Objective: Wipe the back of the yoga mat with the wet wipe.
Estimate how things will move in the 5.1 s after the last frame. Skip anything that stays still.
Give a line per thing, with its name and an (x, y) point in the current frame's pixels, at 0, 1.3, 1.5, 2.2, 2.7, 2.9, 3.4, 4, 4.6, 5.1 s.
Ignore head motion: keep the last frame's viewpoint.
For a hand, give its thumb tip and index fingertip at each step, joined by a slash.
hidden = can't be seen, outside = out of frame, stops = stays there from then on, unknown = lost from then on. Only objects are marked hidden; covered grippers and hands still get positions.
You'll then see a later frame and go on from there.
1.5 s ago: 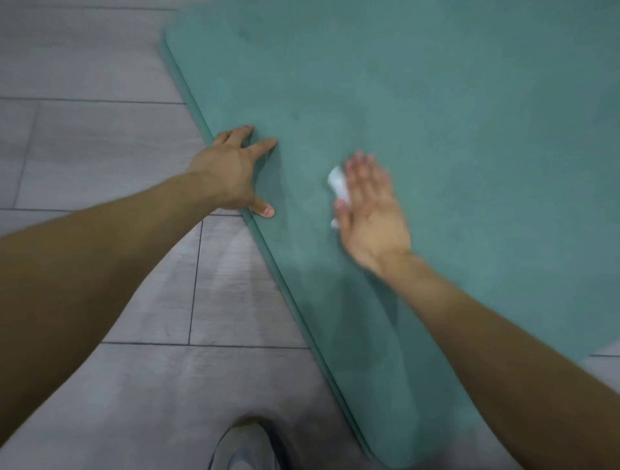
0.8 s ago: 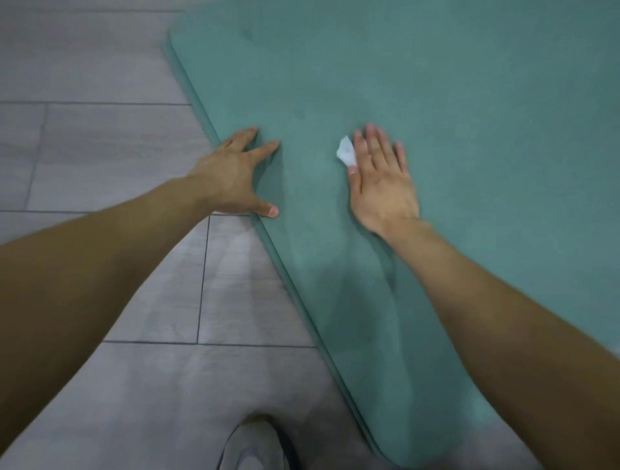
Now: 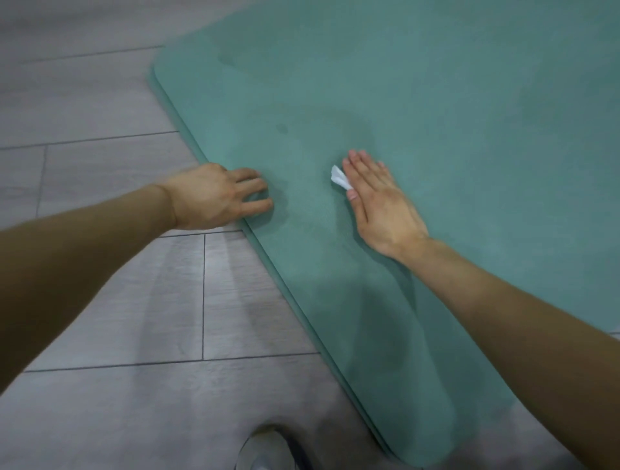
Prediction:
white wet wipe: (342, 179) (362, 256) (353, 276) (331, 265) (344, 267) (348, 255) (344, 269) (335, 300) (363, 205) (350, 270)
green yoga mat: (446, 145) (467, 153) stops
left hand: (240, 202)/(265, 191) (276, 248)/(272, 180) (274, 251)/(269, 181) (335, 285)/(328, 270) (327, 294)/(333, 269) (321, 270)/(315, 253) (319, 278)/(320, 251) (282, 288)/(305, 292) (278, 283)/(273, 190) (281, 285)/(278, 189)
right hand: (353, 188)/(350, 160) (378, 222)/(370, 188) (383, 253)/(383, 227) (342, 284)/(355, 259) (362, 282)/(365, 278) (374, 278)/(376, 282) (360, 267)/(390, 246) (346, 277)/(352, 256) (379, 242)/(339, 207) (330, 292)/(326, 262)

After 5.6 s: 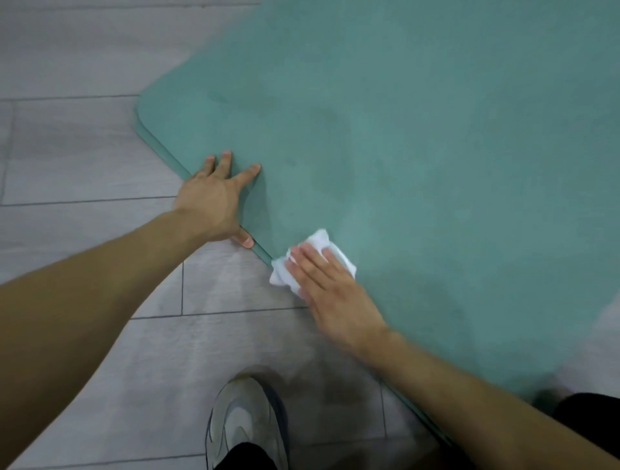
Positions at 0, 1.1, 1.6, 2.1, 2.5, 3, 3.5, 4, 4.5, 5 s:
white wet wipe: (312, 262) (346, 274) (318, 281) (288, 228) (250, 145) (214, 150) (212, 145) (236, 73) (227, 134) (198, 119)
left hand: (260, 246)/(260, 153) (261, 246)/(261, 153) (261, 245)/(241, 150) (217, 182)/(184, 108) (201, 167)/(181, 108) (180, 152)/(168, 102) (187, 157)/(168, 100) (186, 157)/(154, 88) (184, 156)/(152, 91) (185, 154)/(140, 105)
right hand: (309, 284)/(293, 252) (331, 292)/(326, 256) (303, 309)/(292, 270) (276, 249)/(265, 218) (234, 158)/(235, 126) (197, 164)/(195, 130) (204, 162)/(193, 132) (225, 78)/(219, 51) (220, 152)/(208, 119) (192, 137)/(174, 110)

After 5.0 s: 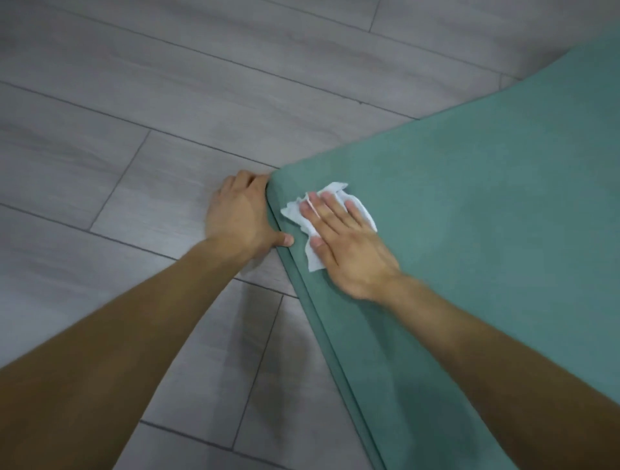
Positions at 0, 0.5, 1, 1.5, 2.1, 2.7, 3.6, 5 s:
white wet wipe: (328, 217) (316, 167) (322, 245) (345, 332) (330, 209) (429, 140) (391, 213) (458, 192)
left hand: (296, 243)/(270, 178) (296, 239)/(251, 193) (290, 241)/(247, 192) (279, 225)/(278, 206) (279, 215)/(279, 210) (321, 206)/(317, 182) (319, 207)/(316, 180) (331, 201)/(314, 181)
right hand: (316, 234)/(307, 199) (301, 181)/(294, 149) (315, 264)/(298, 230) (327, 357)/(319, 310) (311, 227)/(302, 193) (406, 147)/(414, 119) (388, 235)/(372, 203) (421, 206)/(444, 176)

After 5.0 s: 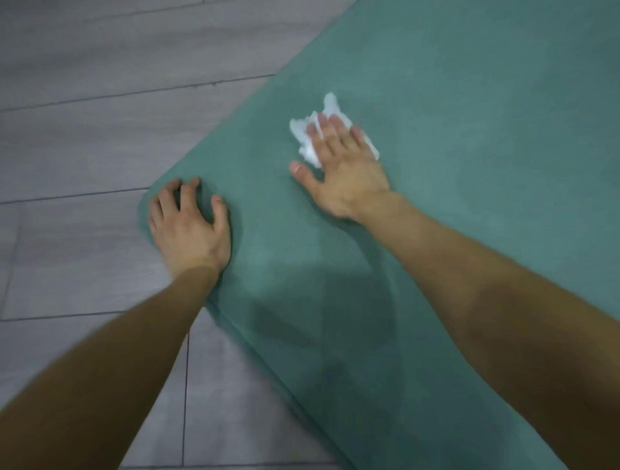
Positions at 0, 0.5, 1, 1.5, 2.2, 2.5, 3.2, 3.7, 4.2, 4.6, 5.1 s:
white wet wipe: (330, 134) (350, 168) (337, 147) (370, 172) (384, 263) (387, 237) (452, 328) (457, 334) (449, 335) (433, 303) (345, 318)
green yoga mat: (465, 179) (465, 179) (465, 179) (465, 179) (465, 179) (465, 179) (465, 179) (465, 179) (511, 197) (517, 199) (436, 201)
left hand: (212, 198)/(192, 184) (292, 253)/(267, 237) (289, 252)/(262, 233) (288, 251)/(262, 233) (288, 251)/(261, 233) (287, 252)/(260, 234) (294, 251)/(266, 237) (344, 448)/(380, 385) (331, 441)/(366, 417) (290, 383)/(303, 384) (245, 337)/(233, 237)
right hand: (295, 165)/(315, 123) (345, 184)/(344, 151) (331, 163)/(332, 125) (357, 194)/(381, 156) (361, 275)/(363, 233) (368, 252)/(372, 211) (431, 347)/(431, 300) (436, 356)/(432, 306) (431, 352)/(423, 302) (424, 317)/(421, 273) (323, 341)/(323, 295)

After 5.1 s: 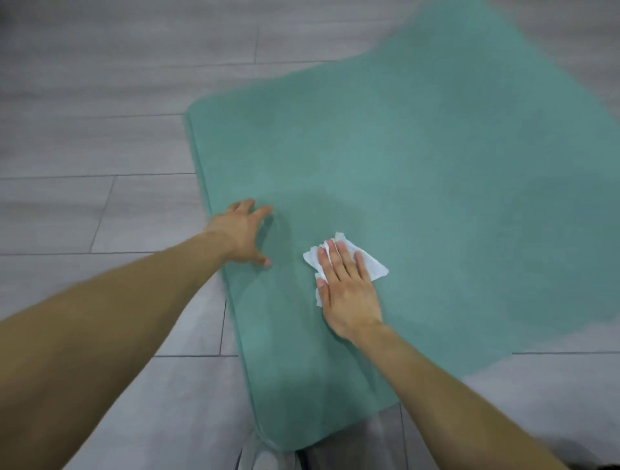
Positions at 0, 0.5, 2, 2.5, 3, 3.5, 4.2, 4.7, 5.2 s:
white wet wipe: (342, 264) (322, 195) (362, 226) (406, 263) (336, 331) (351, 366) (498, 319) (446, 314) (434, 271)
green yoga mat: (412, 199) (412, 199) (412, 199) (412, 199) (412, 199) (412, 199) (412, 199) (403, 175) (399, 169)
left hand: (273, 269)/(269, 204) (281, 263)/(275, 193) (317, 319)/(299, 254) (314, 345)/(298, 259) (314, 342)/(304, 281) (320, 372)/(305, 283) (371, 425)/(354, 329) (303, 376)/(319, 326) (294, 348)/(311, 330)
right hand: (326, 278)/(327, 249) (308, 208)/(311, 183) (365, 235)/(366, 208) (378, 280)/(386, 250) (320, 358)/(320, 318) (331, 400)/(324, 357) (473, 327)/(491, 298) (424, 332)/(429, 297) (436, 278)/(440, 253)

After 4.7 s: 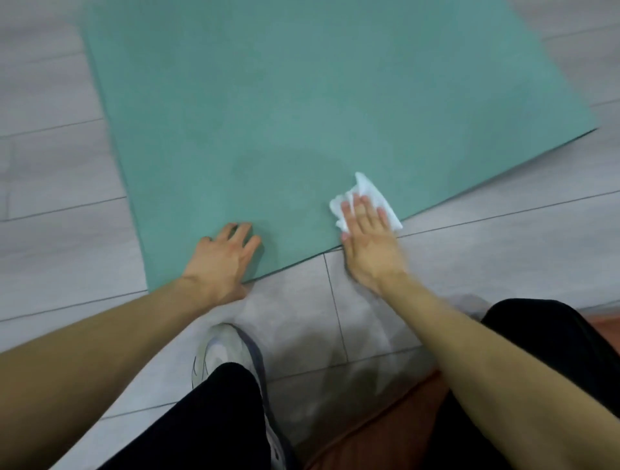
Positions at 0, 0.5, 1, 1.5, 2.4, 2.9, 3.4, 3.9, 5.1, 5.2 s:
white wet wipe: (364, 209) (353, 173) (263, 231) (248, 240) (231, 262) (226, 260) (246, 172) (242, 186) (231, 140) (229, 106)
green yoga mat: (320, 87) (315, 82) (298, 115) stops
left hand: (245, 289)/(254, 244) (232, 267)/(247, 249) (207, 289)/(202, 267) (203, 279)/(199, 206) (204, 279)/(201, 204) (202, 254)/(193, 198) (204, 222)/(195, 146) stops
right hand: (346, 228)/(350, 197) (352, 179)/(357, 156) (250, 259)/(243, 228) (224, 265)/(220, 234) (220, 289)/(207, 259) (237, 266)/(213, 243) (254, 177)/(247, 151) (254, 175)/(261, 184) (240, 145)/(236, 121) (236, 115)/(239, 92)

